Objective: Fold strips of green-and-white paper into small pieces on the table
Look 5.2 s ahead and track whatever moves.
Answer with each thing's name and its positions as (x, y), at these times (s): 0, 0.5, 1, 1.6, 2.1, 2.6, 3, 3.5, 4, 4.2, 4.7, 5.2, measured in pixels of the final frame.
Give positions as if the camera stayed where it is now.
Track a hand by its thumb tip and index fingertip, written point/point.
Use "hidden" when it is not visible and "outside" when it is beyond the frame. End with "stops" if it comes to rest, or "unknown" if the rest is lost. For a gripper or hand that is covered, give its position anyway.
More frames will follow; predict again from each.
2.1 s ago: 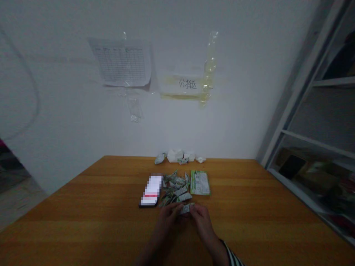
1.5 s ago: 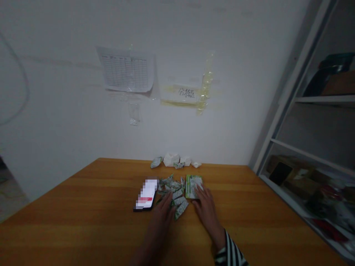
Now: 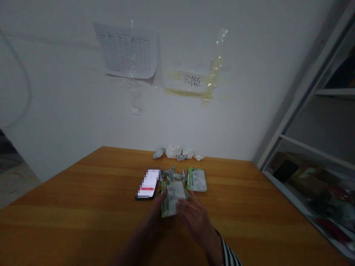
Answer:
green-and-white printed paper sheet: (174, 198) (177, 199) (176, 206) (182, 200) (183, 202) (184, 199) (182, 199) (182, 197) (182, 197) (182, 197) stops
right hand: (183, 213)/(176, 210) (188, 203)/(186, 204) (183, 210)/(181, 212) (188, 200)/(186, 199) (190, 201)/(188, 203) (193, 196)/(194, 195) (189, 198)/(188, 201) (192, 196)/(192, 202) (192, 196)/(192, 204) (192, 196)/(192, 204) (192, 196)/(193, 204) (190, 202)/(190, 208)

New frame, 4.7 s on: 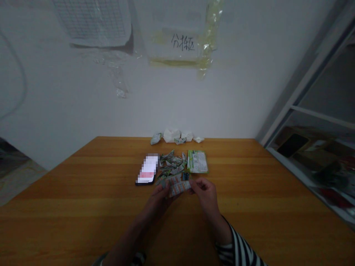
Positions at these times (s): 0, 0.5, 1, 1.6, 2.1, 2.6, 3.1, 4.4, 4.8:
green-and-white printed paper sheet: (179, 185) (179, 186) (176, 184) (178, 185) (178, 182) (178, 206) (180, 181) (180, 184) (180, 184)
left hand: (171, 182)/(177, 181) (171, 182)/(177, 181) (181, 191)/(177, 182) (174, 194)/(175, 181) (173, 189)/(173, 173) (175, 200)/(177, 189) (172, 188)/(176, 184) (176, 184)/(170, 190) (174, 182)/(169, 190)
right hand: (191, 180)/(192, 188) (189, 186)/(190, 192) (183, 188)/(184, 202) (185, 187)/(188, 199) (187, 185)/(181, 192) (184, 205)/(179, 206) (190, 189)/(185, 186) (185, 186)/(182, 190) (184, 186)/(182, 193)

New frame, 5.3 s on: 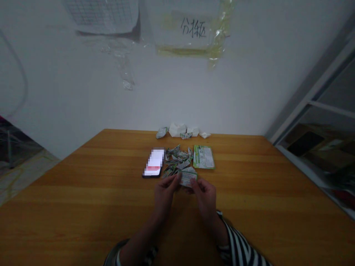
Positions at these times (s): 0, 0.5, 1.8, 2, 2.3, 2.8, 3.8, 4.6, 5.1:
green-and-white printed paper sheet: (187, 179) (191, 184) (191, 186) (187, 187) (188, 185) (189, 188) (182, 195) (186, 185) (187, 185)
left hand: (181, 177)/(183, 177) (187, 182)/(188, 182) (187, 180)/(183, 180) (186, 179)/(183, 188) (188, 181)/(186, 189) (189, 184)/(185, 194) (182, 179)/(183, 181) (185, 180)/(185, 181) (183, 180)/(181, 184)
right hand: (193, 179)/(190, 186) (193, 178)/(192, 174) (196, 181)/(193, 186) (193, 181)/(190, 188) (195, 180)/(192, 187) (192, 179)/(190, 175) (182, 196)/(182, 193) (190, 180)/(190, 179) (191, 180)/(191, 190)

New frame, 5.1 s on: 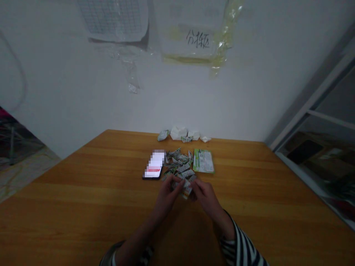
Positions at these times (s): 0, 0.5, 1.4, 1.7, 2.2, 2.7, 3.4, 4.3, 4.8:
green-and-white printed paper sheet: (187, 188) (187, 189) (187, 200) (185, 193) (188, 191) (189, 191) (188, 187) (190, 182) (190, 182)
left hand: (184, 182)/(181, 186) (183, 182)/(181, 187) (189, 191)/(188, 189) (183, 186)/(185, 189) (184, 185)/(184, 191) (184, 184)/(184, 190) (184, 182)/(188, 180) (187, 185)/(190, 177) (186, 182)/(190, 179)
right hand: (191, 183)/(191, 193) (192, 183)/(193, 197) (189, 191)/(195, 204) (185, 189)/(188, 200) (183, 193)/(186, 198) (182, 196)/(185, 199) (191, 196)/(188, 195) (191, 183)/(193, 189) (190, 182)/(193, 188)

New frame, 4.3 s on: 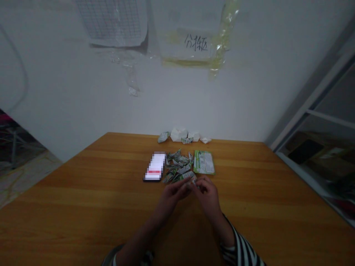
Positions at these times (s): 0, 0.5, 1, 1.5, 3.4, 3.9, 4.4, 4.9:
green-and-white printed paper sheet: (190, 184) (191, 184) (191, 183) (189, 183) (187, 200) (187, 191) (189, 184) (190, 183)
left hand: (188, 186)/(191, 179) (186, 184)/(191, 181) (185, 183)/(189, 179) (184, 183)/(187, 180) (187, 187)/(187, 182) (185, 186)/(187, 186) (183, 187)/(184, 187) (188, 184)/(183, 188)
right hand: (191, 185)/(194, 191) (190, 184)/(193, 190) (191, 183)/(192, 188) (190, 183)/(193, 187) (190, 200)/(185, 197) (194, 190)/(190, 190) (194, 188)/(194, 188) (192, 185)/(193, 188)

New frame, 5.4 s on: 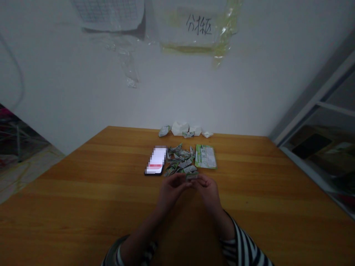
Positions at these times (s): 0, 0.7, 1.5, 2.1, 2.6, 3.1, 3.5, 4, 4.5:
green-and-white printed paper sheet: (192, 177) (192, 184) (190, 185) (196, 184) (189, 181) (190, 182) (191, 180) (188, 179) (192, 185)
left hand: (190, 182)/(186, 179) (187, 182)/(186, 178) (188, 182)/(185, 177) (192, 186)/(194, 187) (186, 185)/(193, 183) (189, 182)/(197, 188) (190, 182)/(195, 195) (188, 189)/(193, 189) (186, 179)/(185, 169)

